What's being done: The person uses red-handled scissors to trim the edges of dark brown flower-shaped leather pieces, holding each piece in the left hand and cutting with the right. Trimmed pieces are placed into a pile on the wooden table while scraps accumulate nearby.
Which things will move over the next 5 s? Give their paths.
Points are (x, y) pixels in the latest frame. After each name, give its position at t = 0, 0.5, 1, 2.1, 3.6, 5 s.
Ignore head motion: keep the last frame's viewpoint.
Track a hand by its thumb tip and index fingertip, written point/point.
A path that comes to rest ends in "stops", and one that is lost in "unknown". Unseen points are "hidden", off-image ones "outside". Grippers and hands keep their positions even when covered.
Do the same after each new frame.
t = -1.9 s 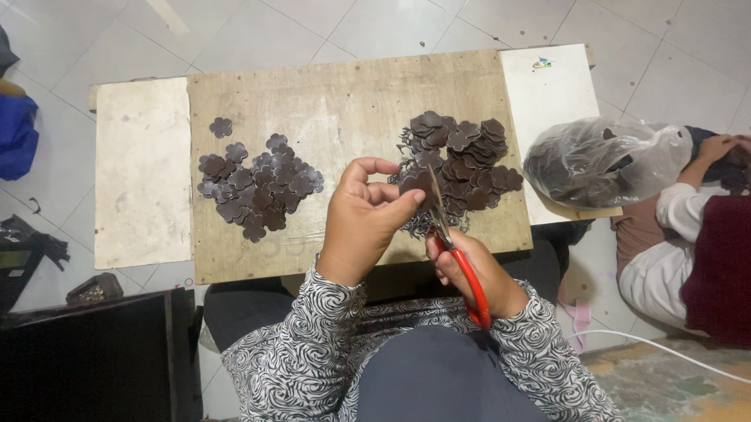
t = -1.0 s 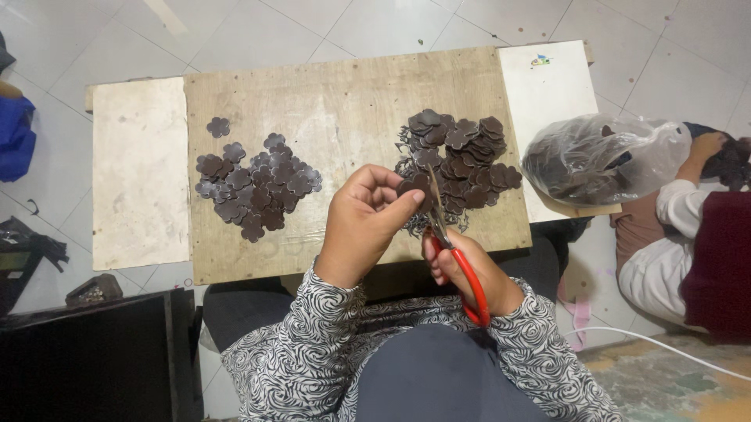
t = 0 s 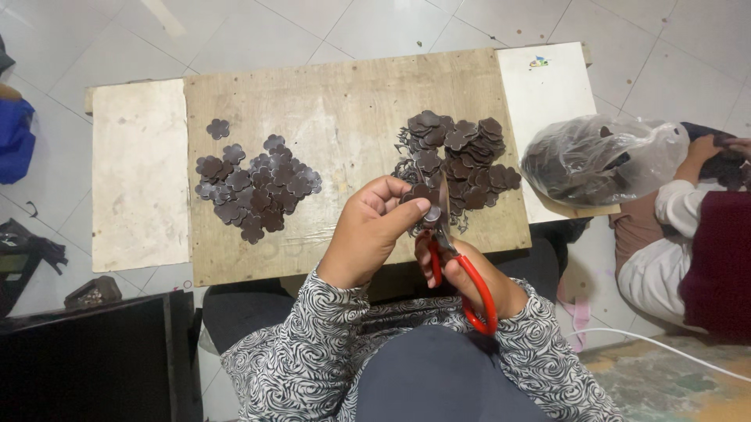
dark brown leather flower piece: (421, 202) (427, 204) (430, 205) (434, 201) (405, 197) (399, 199)
left hand: (422, 203)/(419, 197) (426, 206)/(425, 202) (427, 205)/(430, 204) (429, 205)/(429, 205) (403, 192)/(404, 195) (405, 209)/(391, 188)
right hand: (453, 262)/(424, 265) (459, 262)/(426, 272) (462, 259)/(420, 263) (447, 245)/(430, 254) (437, 251)/(418, 258) (428, 262)/(417, 266)

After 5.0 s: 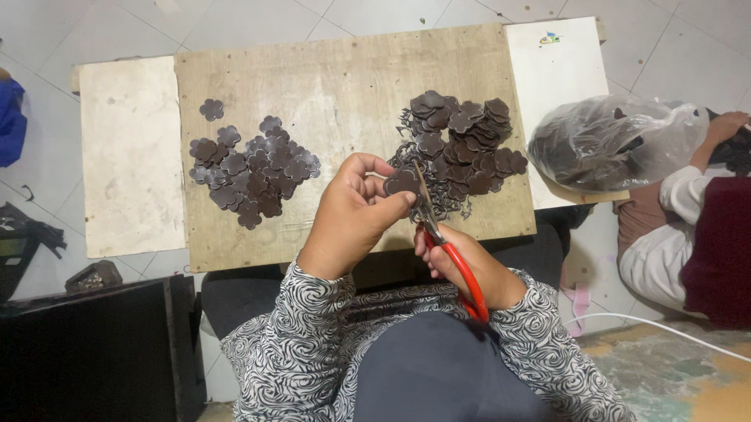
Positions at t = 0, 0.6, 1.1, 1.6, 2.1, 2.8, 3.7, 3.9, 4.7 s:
red-handled scissors: (435, 236) (437, 234) (436, 235) (436, 233) (438, 238) (444, 234) (447, 224) (454, 221) (443, 231)
dark brown leather flower piece: (402, 185) (402, 184) (399, 183) (403, 186) (411, 196) (423, 199) (428, 190) (420, 190) (396, 172)
left hand: (409, 196)/(395, 173) (406, 195)/(389, 176) (404, 194)/(388, 177) (408, 195)/(394, 177) (418, 203)/(417, 200) (427, 202)/(425, 209) (436, 193)/(426, 200) (423, 195)/(423, 188) (403, 180)/(406, 181)
right hand: (432, 251)/(419, 255) (435, 249)/(429, 261) (432, 248)/(429, 261) (435, 249)/(429, 257) (446, 251)/(418, 257) (457, 252)/(418, 259) (444, 230)/(431, 248) (452, 230)/(429, 235) (445, 248)/(423, 250)

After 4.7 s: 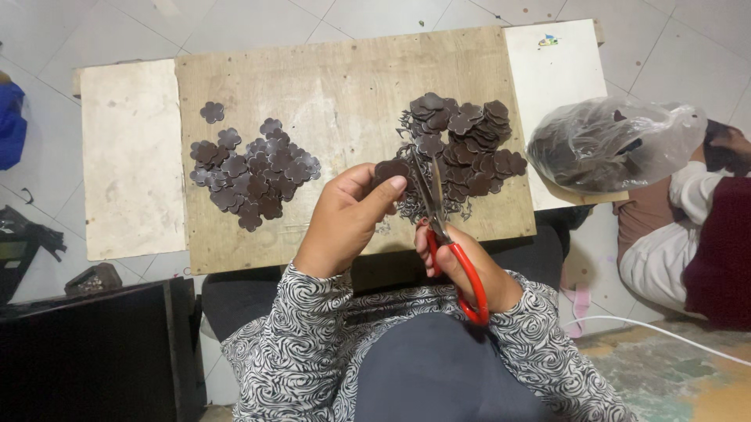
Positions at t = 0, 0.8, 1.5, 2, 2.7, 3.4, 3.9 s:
dark brown leather flower piece: (393, 175) (411, 180) stops
left hand: (400, 183)/(403, 184) (415, 186)/(415, 190) (418, 184)/(418, 190) (417, 183)/(418, 188) (413, 183)/(417, 183) (409, 191)/(405, 181) (410, 191)/(406, 180)
right hand: (442, 249)/(420, 251) (433, 243)/(412, 244) (435, 238)/(416, 245) (434, 234)/(421, 247) (436, 241)/(427, 254) stops

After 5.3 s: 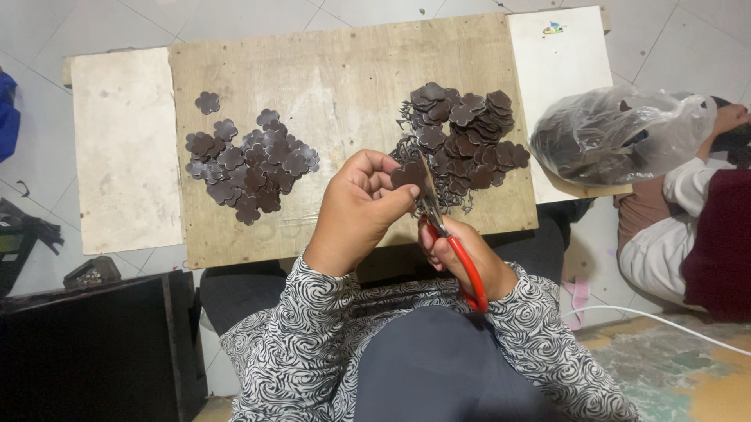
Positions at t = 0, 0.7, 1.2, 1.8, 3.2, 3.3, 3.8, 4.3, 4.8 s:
dark brown leather flower piece: (410, 177) (415, 183) (420, 189) (429, 191) (428, 188) (428, 187) (418, 186) stops
left hand: (412, 189)/(401, 171) (417, 195)/(407, 178) (421, 194)/(419, 192) (427, 196)/(428, 196) (427, 192)/(423, 194) (425, 191)/(421, 193) (418, 188)/(415, 189) (410, 181)/(409, 184) (411, 185)/(408, 188)
right hand: (440, 245)/(431, 254) (442, 245)/(423, 252) (452, 246)/(415, 246) (465, 249)/(419, 240) (445, 233)/(430, 244) (444, 233)/(431, 245) (441, 234)/(432, 248) (440, 232)/(435, 250) (441, 237)/(427, 248)

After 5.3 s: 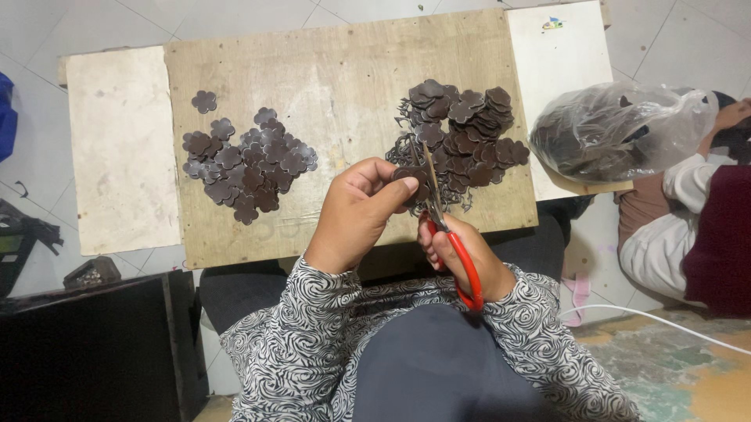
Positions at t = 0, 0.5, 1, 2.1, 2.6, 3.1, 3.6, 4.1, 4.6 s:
dark brown leather flower piece: (411, 182) (415, 180) (406, 177) (409, 177) (407, 180) (405, 173) stops
left hand: (409, 181)/(407, 184) (413, 180)/(412, 183) (404, 179)/(404, 181) (413, 178)/(417, 185) (411, 178)/(416, 183) (410, 176)/(411, 177) (409, 178)/(405, 161) stops

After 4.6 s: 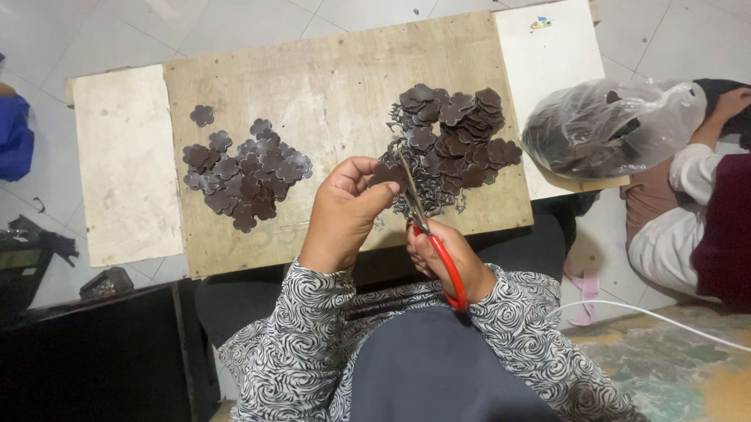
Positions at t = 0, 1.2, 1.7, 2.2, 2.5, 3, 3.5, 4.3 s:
red-handled scissors: (424, 226) (447, 213) (453, 215) (441, 219) (437, 220) (433, 219) (450, 222) (482, 191)
dark brown leather flower piece: (388, 178) (416, 159) (432, 153) (416, 163) (407, 169) (395, 161) (378, 171) (382, 180)
left hand: (393, 185)/(388, 167) (389, 291)/(383, 292) (413, 203)/(401, 185) (417, 179)/(420, 182) (409, 180)/(414, 181) (398, 177)/(400, 175) (382, 177)/(381, 175) (382, 192)/(391, 188)
right hand: (420, 236)/(418, 252) (443, 223)/(432, 239) (455, 226)/(435, 237) (439, 230)/(421, 240) (433, 230)/(420, 242) (450, 225)/(412, 249) (427, 234)/(420, 225) (438, 204)/(454, 197)

